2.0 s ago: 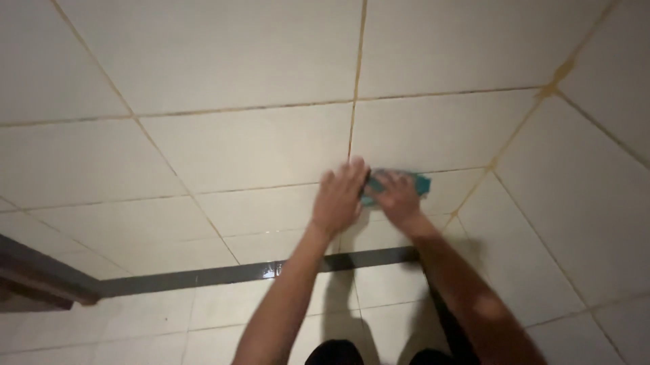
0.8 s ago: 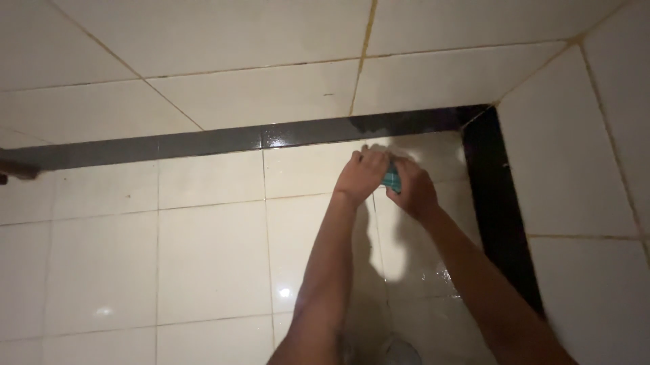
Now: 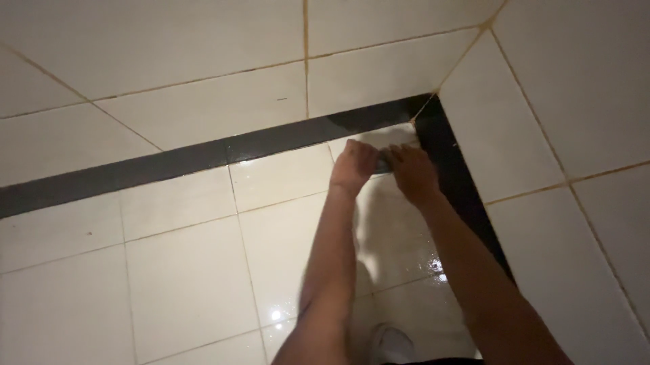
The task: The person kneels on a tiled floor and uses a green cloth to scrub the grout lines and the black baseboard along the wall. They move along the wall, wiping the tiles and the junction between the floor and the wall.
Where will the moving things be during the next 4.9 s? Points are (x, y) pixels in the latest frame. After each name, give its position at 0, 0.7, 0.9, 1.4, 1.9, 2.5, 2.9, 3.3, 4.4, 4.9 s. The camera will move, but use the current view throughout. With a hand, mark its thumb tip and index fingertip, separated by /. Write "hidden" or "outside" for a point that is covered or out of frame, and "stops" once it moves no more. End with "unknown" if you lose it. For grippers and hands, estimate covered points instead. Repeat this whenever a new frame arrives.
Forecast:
teal green cleaning cloth: (383, 162) (351, 150) (357, 153) (373, 141) (386, 120) (402, 35) (397, 85) (388, 96) (348, 101) (340, 101)
left hand: (363, 161)/(363, 154) (339, 158)/(336, 134) (346, 160)/(343, 130) (355, 147)/(358, 119) (353, 131)/(352, 94) (342, 145)/(349, 108) (342, 150)/(349, 116) (336, 150)/(342, 114) (320, 146)/(316, 113) (313, 142)/(308, 110)
right hand: (396, 165)/(386, 150) (368, 153)/(351, 140) (371, 152)/(352, 139) (387, 137)/(374, 124) (403, 114)/(390, 106) (427, 48)/(416, 26) (408, 88)/(393, 82) (397, 97)/(383, 88) (353, 97)/(341, 92) (346, 98)/(331, 91)

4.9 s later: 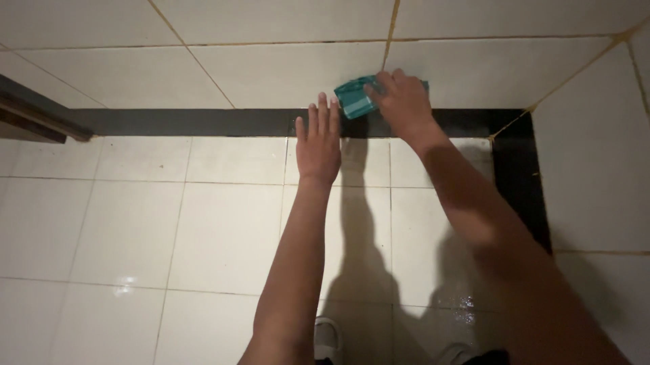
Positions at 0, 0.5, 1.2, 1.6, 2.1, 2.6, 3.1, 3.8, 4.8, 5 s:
teal green cleaning cloth: (372, 96) (372, 100) (375, 131) (375, 135) (374, 141) (389, 141) (439, 34) (502, 29) (336, 116) (345, 139)
left hand: (330, 137)/(331, 99) (323, 140)/(322, 100) (328, 147)/(333, 105) (339, 169)/(349, 120) (366, 155)/(370, 119) (388, 150)/(408, 129) (417, 61)/(452, 29) (489, 53)/(524, 25) (335, 126)/(353, 105) (333, 143)/(351, 117)
right hand: (380, 94)/(363, 82) (381, 102)/(369, 91) (383, 135)/(374, 126) (360, 153)/(354, 143) (385, 144)/(376, 129) (422, 170)/(418, 155) (455, 176)/(449, 162) (434, 180)/(427, 167) (421, 158)/(414, 143) (375, 159)/(378, 125)

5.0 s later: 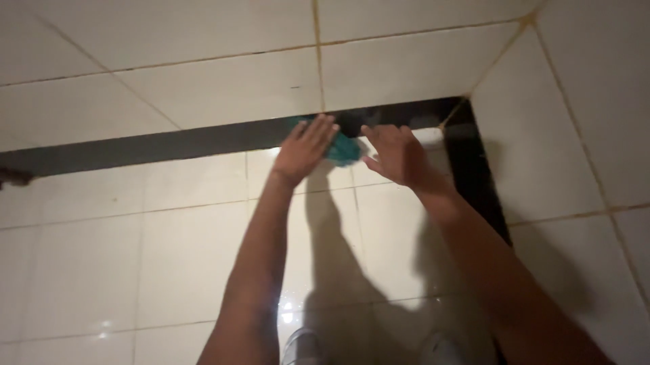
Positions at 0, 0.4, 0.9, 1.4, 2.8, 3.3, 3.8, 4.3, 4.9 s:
teal green cleaning cloth: (333, 145) (345, 154) (346, 151) (348, 150) (357, 146) (352, 148) (358, 152) stops
left hand: (321, 150)/(336, 123) (329, 154)/(341, 128) (330, 149)/(346, 124) (328, 153)/(344, 126) (342, 156)/(350, 121) (337, 154)/(348, 130) (343, 159)/(353, 138) (343, 159)/(355, 136) (350, 155)/(364, 133)
right hand: (367, 159)/(366, 127) (350, 154)/(348, 124) (367, 152)/(364, 141) (356, 166)/(360, 130) (370, 145)/(365, 136) (369, 157)/(358, 136) (373, 157)/(368, 143) (373, 156)/(365, 144) (374, 150)/(371, 144)

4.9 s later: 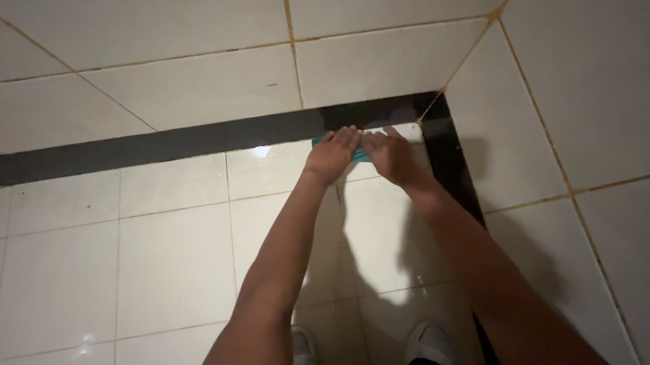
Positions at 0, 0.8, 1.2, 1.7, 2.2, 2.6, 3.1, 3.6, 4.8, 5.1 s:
teal green cleaning cloth: (356, 150) (374, 151) (367, 119) (435, 31) (450, 42) (361, 98) (350, 91) (292, 121) (322, 143) (324, 139)
left hand: (345, 152)/(358, 130) (369, 153)/(382, 132) (373, 134)/(394, 111) (443, 51)/(468, 23) (451, 62)/(481, 37) (371, 116)/(387, 98) (357, 107)/(377, 87) (299, 131)/(313, 111) (322, 155)/(336, 126) (323, 147)/(336, 118)
right hand: (369, 146)/(366, 140) (393, 156)/(389, 142) (404, 163)/(401, 131) (426, 171)/(414, 149) (424, 169)/(409, 148) (424, 166)/(411, 145) (420, 165)/(406, 141) (398, 168)/(381, 148) (340, 172)/(340, 119) (341, 167)/(340, 120)

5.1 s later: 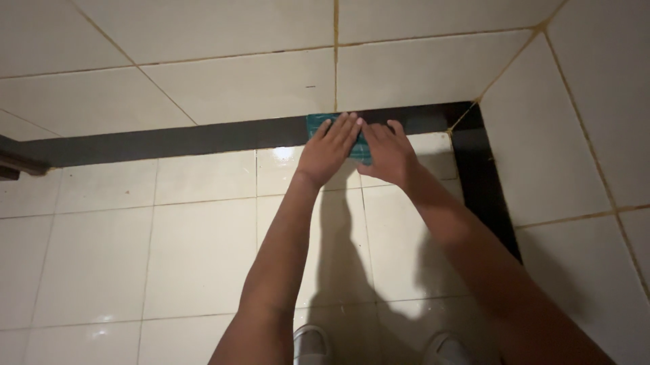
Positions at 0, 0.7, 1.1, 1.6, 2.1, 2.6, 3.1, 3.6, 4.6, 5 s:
teal green cleaning cloth: (345, 140) (364, 146) (373, 153) (372, 156) (375, 160) (381, 160) (377, 164) (384, 160) (375, 151) (377, 154)
left hand: (344, 148)/(359, 119) (348, 148)/(361, 122) (361, 148)/(367, 136) (359, 166)/(362, 153) (359, 158)/(361, 152) (364, 156)/(371, 144) (370, 185)/(367, 149) (373, 155)/(383, 137) (357, 157)/(359, 138) (357, 150)/(360, 140)
right hand: (361, 170)/(363, 122) (382, 147)/(370, 132) (382, 159)/(375, 127) (388, 151)/(383, 149) (387, 161)/(381, 149) (383, 177)/(386, 168) (393, 159)/(386, 151) (389, 171)/(394, 160) (384, 167)/(383, 136) (388, 162)/(389, 146)

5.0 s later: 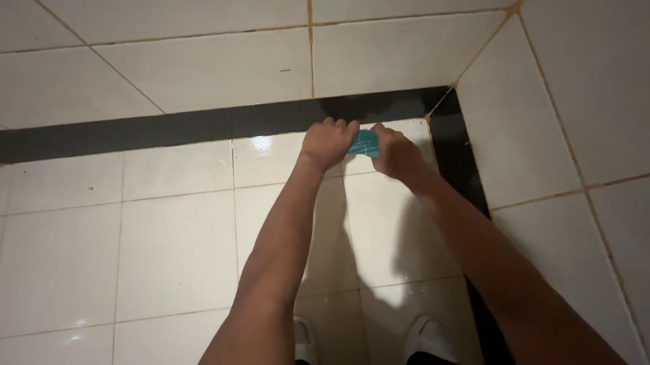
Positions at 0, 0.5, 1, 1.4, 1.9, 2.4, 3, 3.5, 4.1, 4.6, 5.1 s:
teal green cleaning cloth: (365, 143) (365, 141) (369, 149) (368, 151) (362, 151) (369, 148) (372, 152) (372, 152) (373, 146) (373, 148) (378, 148)
left hand: (344, 139)/(347, 129) (344, 139)/(348, 129) (352, 140)/(354, 132) (352, 140)/(353, 134) (350, 149)/(358, 126) (364, 169)/(360, 142) (363, 144)/(370, 128) (362, 142)/(372, 132) (358, 155)/(360, 140) (369, 149)/(364, 144) (371, 150)/(365, 140)
right hand: (376, 151)/(376, 135) (374, 156)/(378, 136) (382, 169)/(384, 165) (386, 174)/(389, 170) (362, 161)/(366, 139) (384, 139)/(383, 138) (375, 166)/(380, 143) (375, 171)/(378, 154) (380, 171)/(381, 140) (394, 152)/(385, 127) (396, 158)/(383, 131)

